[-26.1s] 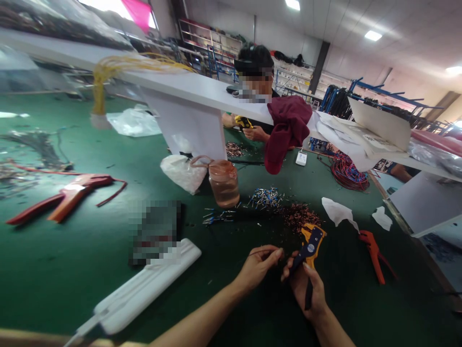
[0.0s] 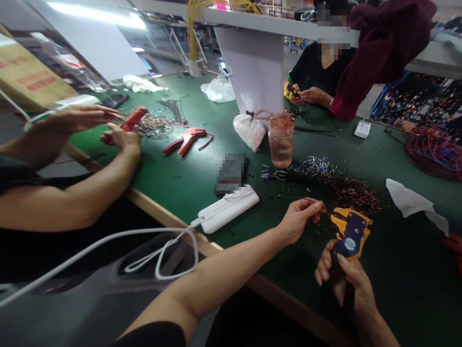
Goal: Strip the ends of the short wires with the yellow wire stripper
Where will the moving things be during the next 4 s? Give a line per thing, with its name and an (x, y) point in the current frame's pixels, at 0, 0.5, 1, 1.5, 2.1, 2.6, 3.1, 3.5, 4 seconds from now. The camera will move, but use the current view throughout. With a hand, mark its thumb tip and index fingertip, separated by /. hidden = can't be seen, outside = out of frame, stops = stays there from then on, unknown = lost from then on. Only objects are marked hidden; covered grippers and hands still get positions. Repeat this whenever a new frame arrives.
short thin black wire: (300, 200) (295, 203) (297, 211) (302, 218) (296, 207) (299, 203) (301, 204) (302, 204) (300, 201)
left hand: (324, 204)/(321, 207) (327, 207)/(324, 210) (331, 220)/(332, 224) (334, 228)/(336, 233) (332, 214)/(329, 218) (329, 208)/(324, 211) (330, 210)/(326, 213) (331, 211)/(326, 215) (327, 205)/(323, 210)
right hand: (339, 254)/(330, 248) (336, 248)/(333, 237) (332, 247)/(330, 241) (335, 244)/(331, 252) (343, 246)/(334, 241) (345, 261)/(328, 250) (337, 259)/(328, 258) (335, 261)/(329, 261) (334, 256)/(325, 241)

